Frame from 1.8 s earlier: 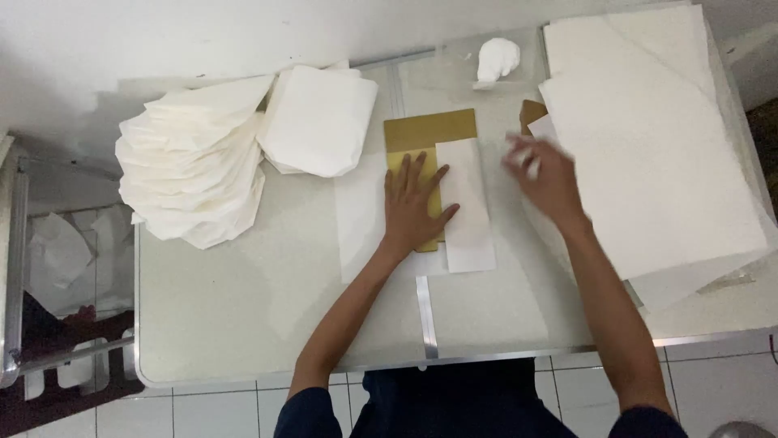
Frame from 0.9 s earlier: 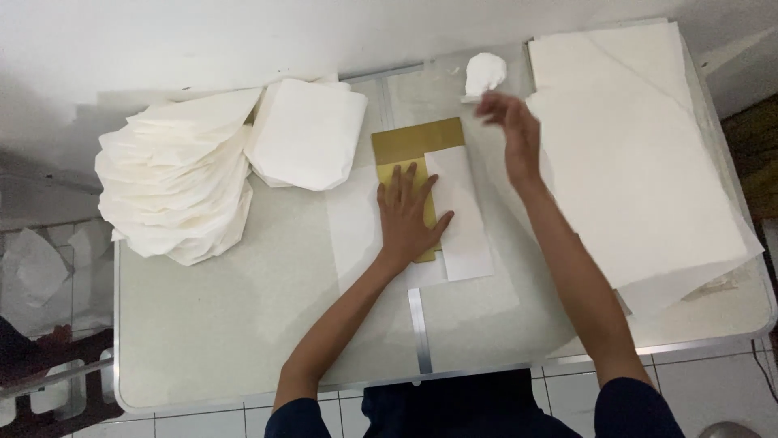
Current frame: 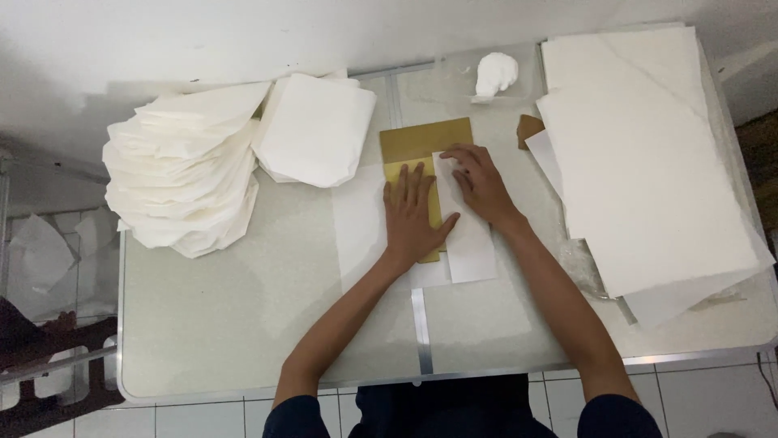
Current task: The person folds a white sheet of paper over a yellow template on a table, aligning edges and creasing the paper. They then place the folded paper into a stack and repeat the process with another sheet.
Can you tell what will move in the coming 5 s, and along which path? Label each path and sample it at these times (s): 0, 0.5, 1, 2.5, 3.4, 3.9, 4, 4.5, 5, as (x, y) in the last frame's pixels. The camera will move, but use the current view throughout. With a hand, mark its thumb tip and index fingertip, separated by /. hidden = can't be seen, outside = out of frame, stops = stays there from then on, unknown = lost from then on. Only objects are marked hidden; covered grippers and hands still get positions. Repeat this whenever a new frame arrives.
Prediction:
left hand: (458, 215)/(433, 178) (459, 215)/(433, 178) (459, 215)/(425, 168) (460, 214)/(423, 164) (460, 215)/(425, 165) (460, 215)/(424, 163) (460, 216)/(424, 164) (451, 209)/(430, 162) (448, 212)/(435, 164)
right hand: (457, 168)/(441, 153) (467, 174)/(443, 145) (465, 173)/(441, 169) (460, 172)/(438, 174) (466, 170)/(440, 186) (475, 174)/(439, 163) (474, 177)/(437, 160) (478, 125)/(490, 100) (481, 126)/(486, 103)

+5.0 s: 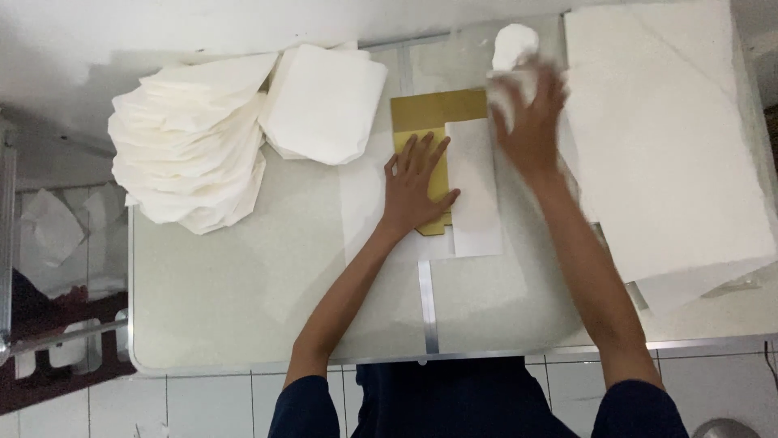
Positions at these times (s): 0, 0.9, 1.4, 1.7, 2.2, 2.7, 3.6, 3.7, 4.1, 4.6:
left hand: (458, 191)/(446, 141) (458, 196)/(450, 144) (432, 181)/(449, 144) (430, 180)/(451, 144) (428, 179)/(451, 144) (427, 181)/(450, 144) (428, 178)/(446, 145) stops
right hand: (496, 101)/(502, 77) (473, 170)/(451, 166) (482, 174)/(455, 169) (476, 180)/(450, 182) (477, 179)/(452, 177) (481, 176)/(452, 184) (475, 74)/(507, 47) (472, 79)/(504, 53) (487, 129)/(486, 116) (468, 197)/(453, 192)

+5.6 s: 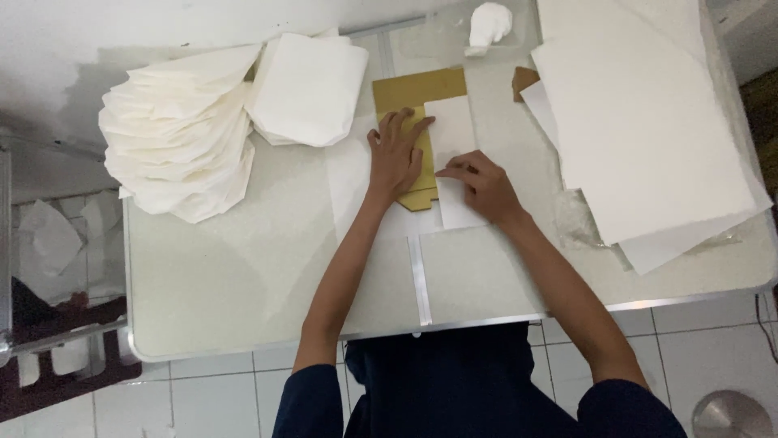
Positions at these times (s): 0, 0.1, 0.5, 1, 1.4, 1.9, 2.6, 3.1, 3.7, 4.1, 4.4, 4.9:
left hand: (411, 151)/(431, 121) (411, 150)/(432, 121) (411, 151)/(432, 121) (411, 149)/(432, 120) (413, 151)/(431, 121) (411, 151)/(431, 120) (412, 152)/(431, 122) (409, 153)/(430, 122) (422, 151)/(430, 124) (431, 157)/(446, 147) (430, 155)/(444, 146) (430, 151)/(441, 140)
right hand: (467, 170)/(440, 174) (465, 171)/(442, 179) (463, 179)/(440, 196) (470, 180)/(446, 194) (469, 184)/(444, 191) (464, 200)/(442, 220) (461, 203)/(441, 226) (490, 160)/(467, 161) (467, 61)/(474, 39) (470, 64)/(471, 46) (477, 68)/(474, 44) (465, 202)/(453, 201)

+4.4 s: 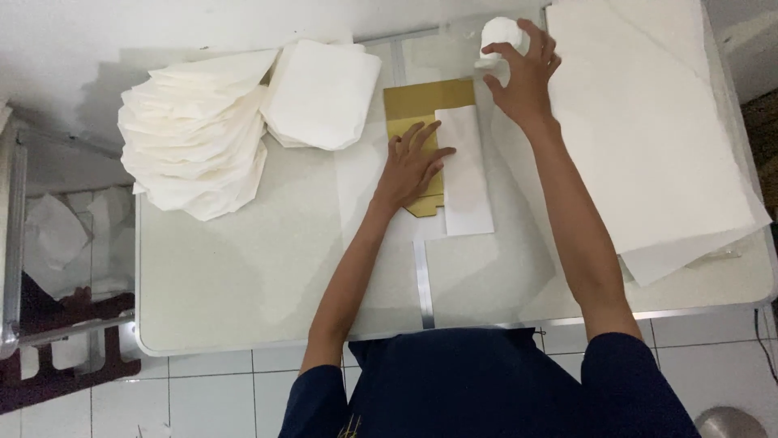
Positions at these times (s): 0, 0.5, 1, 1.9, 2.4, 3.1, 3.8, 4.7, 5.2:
white paper sheet: (425, 173) (428, 172) (425, 172) (424, 172) (429, 178) (428, 186) (443, 182) stops
left hand: (440, 161)/(453, 152) (440, 157)/(450, 147) (437, 157)/(449, 148) (437, 155)/(447, 147) (425, 153)/(429, 142) (372, 197)/(358, 183) (441, 194)/(434, 142) (461, 188)/(443, 139) (459, 192)/(441, 140)
right hand: (488, 78)/(486, 55) (472, 207)/(461, 206) (469, 218)/(448, 230) (467, 214)/(444, 233) (470, 162)/(475, 116) (463, 171)/(481, 118) stops

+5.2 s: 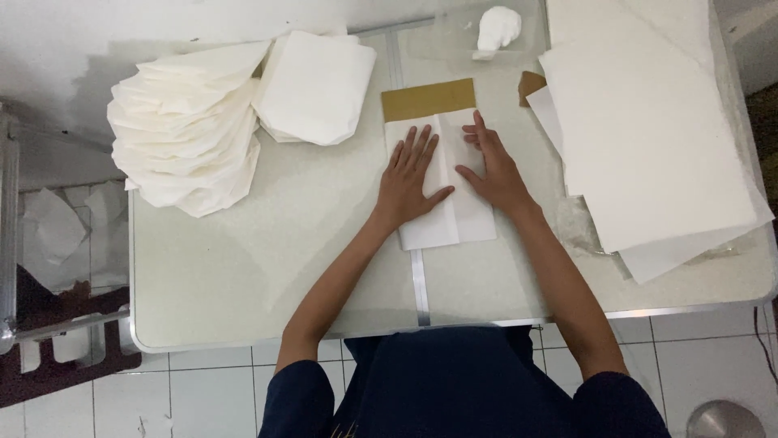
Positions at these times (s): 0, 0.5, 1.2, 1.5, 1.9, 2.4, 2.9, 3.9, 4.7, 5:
left hand: (456, 189)/(437, 136) (452, 191)/(436, 136) (455, 233)/(440, 161) (455, 234)/(441, 161) (462, 239)/(445, 162) (458, 239)/(445, 160) (454, 242)/(439, 157) (449, 246)/(437, 159) (448, 202)/(433, 155) (444, 192)/(428, 151)
right hand: (458, 166)/(477, 111) (457, 166)/(477, 111) (445, 194)/(459, 125) (446, 193)/(458, 126) (445, 203)/(452, 130) (449, 226)/(462, 143) (453, 237)/(460, 157) (456, 242)/(463, 152) (451, 221)/(469, 151) (455, 200)/(464, 139)

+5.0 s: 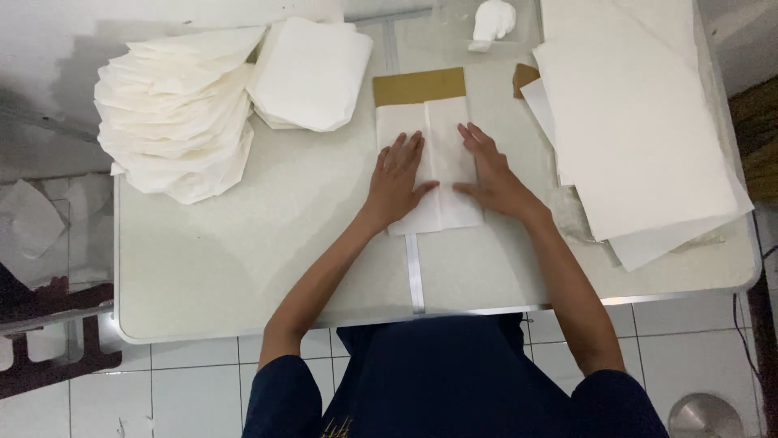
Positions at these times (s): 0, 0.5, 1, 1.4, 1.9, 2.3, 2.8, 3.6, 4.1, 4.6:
white paper sheet: (429, 164) (429, 166) (429, 165) (430, 166) (430, 165) (430, 165) (427, 167) (437, 166) (439, 164) (440, 153)
left hand: (438, 181)/(423, 141) (423, 107)/(418, 104) (419, 106)/(414, 104) (420, 106)/(413, 108) (420, 111)/(416, 96) (427, 138)/(424, 109) (417, 136)/(407, 106) (404, 153)/(380, 134) (414, 173)/(387, 147) (416, 176)/(390, 148)
right hand: (450, 188)/(460, 127) (438, 118)/(439, 77) (438, 116)/(442, 77) (437, 117)/(443, 77) (438, 116)/(442, 78) (428, 128)/(438, 81) (456, 137)/(456, 100) (476, 141)/(505, 102) (471, 152)/(511, 101) (478, 142)/(501, 99)

